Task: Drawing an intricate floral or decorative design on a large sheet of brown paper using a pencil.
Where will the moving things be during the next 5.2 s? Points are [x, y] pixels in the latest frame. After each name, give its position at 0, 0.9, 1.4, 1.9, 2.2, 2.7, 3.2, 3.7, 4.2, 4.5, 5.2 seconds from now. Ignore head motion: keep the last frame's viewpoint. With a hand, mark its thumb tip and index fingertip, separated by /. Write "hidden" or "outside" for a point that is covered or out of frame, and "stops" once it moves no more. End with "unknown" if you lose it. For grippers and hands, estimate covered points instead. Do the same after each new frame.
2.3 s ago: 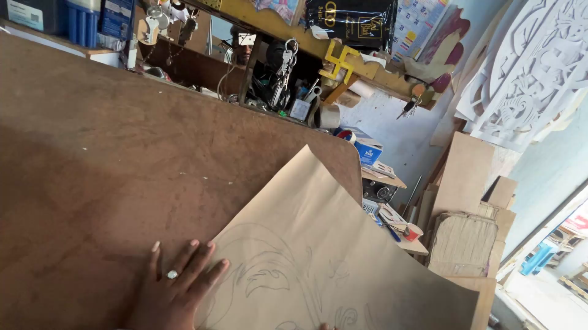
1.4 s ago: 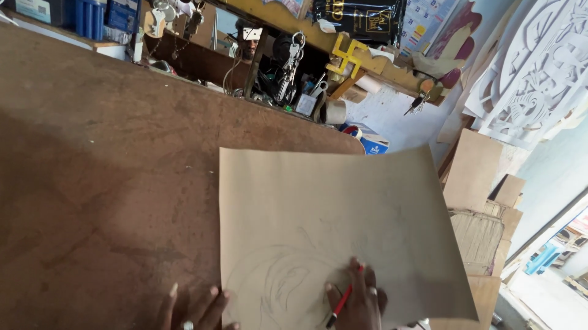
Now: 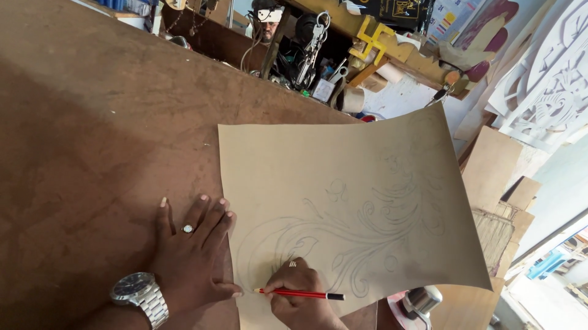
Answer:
red pencil with black end: [300, 293] [297, 292] [297, 291] [294, 286] [293, 285] [296, 289] [292, 284] [292, 278] [292, 280] [295, 286] [293, 277]
right hand: [273, 293]/[272, 291] [272, 292]/[268, 290] [273, 293]/[268, 289] [267, 281]/[265, 277] [267, 279]/[265, 275] [274, 292]/[269, 289] [266, 278]/[264, 272] [268, 266]/[267, 259] [269, 270]/[266, 264] [270, 280]/[267, 278] [266, 271]/[266, 268]

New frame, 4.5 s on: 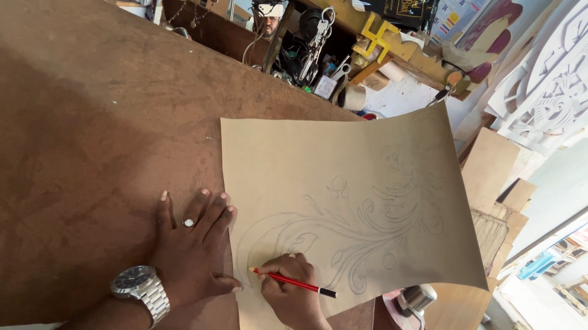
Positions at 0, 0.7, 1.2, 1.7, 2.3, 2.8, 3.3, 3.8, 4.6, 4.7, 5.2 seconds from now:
red pencil with black end: [293, 282] [291, 274] [293, 269] [298, 266] [296, 266] [300, 265] [299, 264] [305, 260] [297, 266] [298, 264] [309, 262]
right hand: [268, 276]/[264, 274] [264, 267]/[264, 264] [268, 260]/[266, 255] [273, 254]/[272, 249] [273, 254]/[271, 247] [277, 254]/[274, 246] [277, 250]/[274, 244] [284, 243]/[283, 236] [275, 251]/[272, 244] [276, 248]/[275, 241] [289, 244]/[287, 236]

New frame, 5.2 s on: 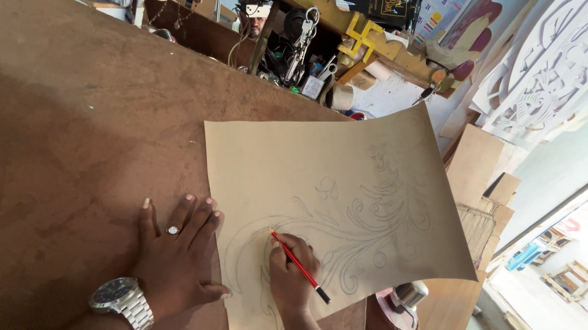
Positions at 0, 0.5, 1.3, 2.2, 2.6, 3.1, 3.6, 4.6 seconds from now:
red pencil with black end: [300, 265] [291, 266] [300, 260] [312, 260] [315, 259] [316, 259] [312, 259] [297, 262]
right hand: [279, 247]/[277, 239] [268, 251]/[267, 244] [282, 242]/[281, 235] [298, 239]/[297, 231] [299, 237]/[300, 230] [303, 238]/[303, 229] [299, 236]/[298, 229] [277, 244]/[276, 237]

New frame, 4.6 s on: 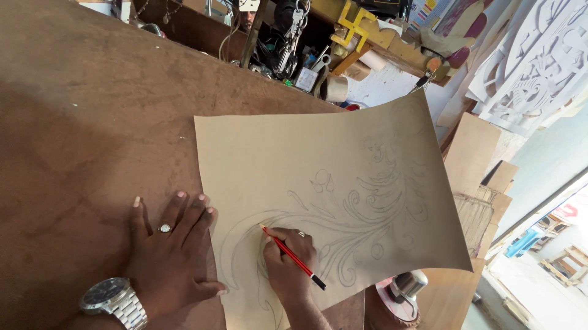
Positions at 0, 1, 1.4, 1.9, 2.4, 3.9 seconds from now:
large brown paper sheet with floral sketch: [331, 204] [331, 204] [333, 200] [324, 212] [322, 199] [309, 168]
red pencil with black end: [292, 257] [297, 267] [294, 237] [297, 224] [288, 192] [276, 173]
left hand: [221, 288]/[208, 210] [221, 294]/[212, 207] [219, 280]/[210, 206] [21, 176]/[27, 152] [206, 182]/[232, 172] [251, 173]/[277, 159]
right hand: [272, 240]/[270, 233] [273, 248]/[269, 237] [281, 227]/[302, 203] [274, 221]/[301, 191] [267, 187]/[296, 163] [259, 164]/[284, 140]

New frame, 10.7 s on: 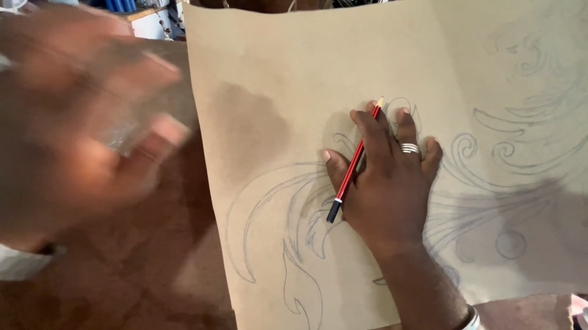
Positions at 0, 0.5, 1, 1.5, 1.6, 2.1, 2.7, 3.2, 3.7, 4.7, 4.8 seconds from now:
large brown paper sheet with floral sketch: [404, 167] [421, 161] [401, 164] [386, 162] stops
red pencil with black end: [356, 160] [377, 154] [348, 302] [372, 291] [381, 279] [371, 280] [373, 281] [370, 281] [371, 282] [367, 282] [364, 284]
right hand: [327, 156]/[358, 115] [340, 154]/[372, 103] [300, 298]/[288, 278] [321, 302]/[322, 299] [318, 298]/[322, 294] [308, 299]/[317, 291] [313, 296]/[318, 292] [313, 294]/[316, 292] [314, 294]/[317, 294] [312, 291]/[310, 293] [309, 294]/[307, 294]

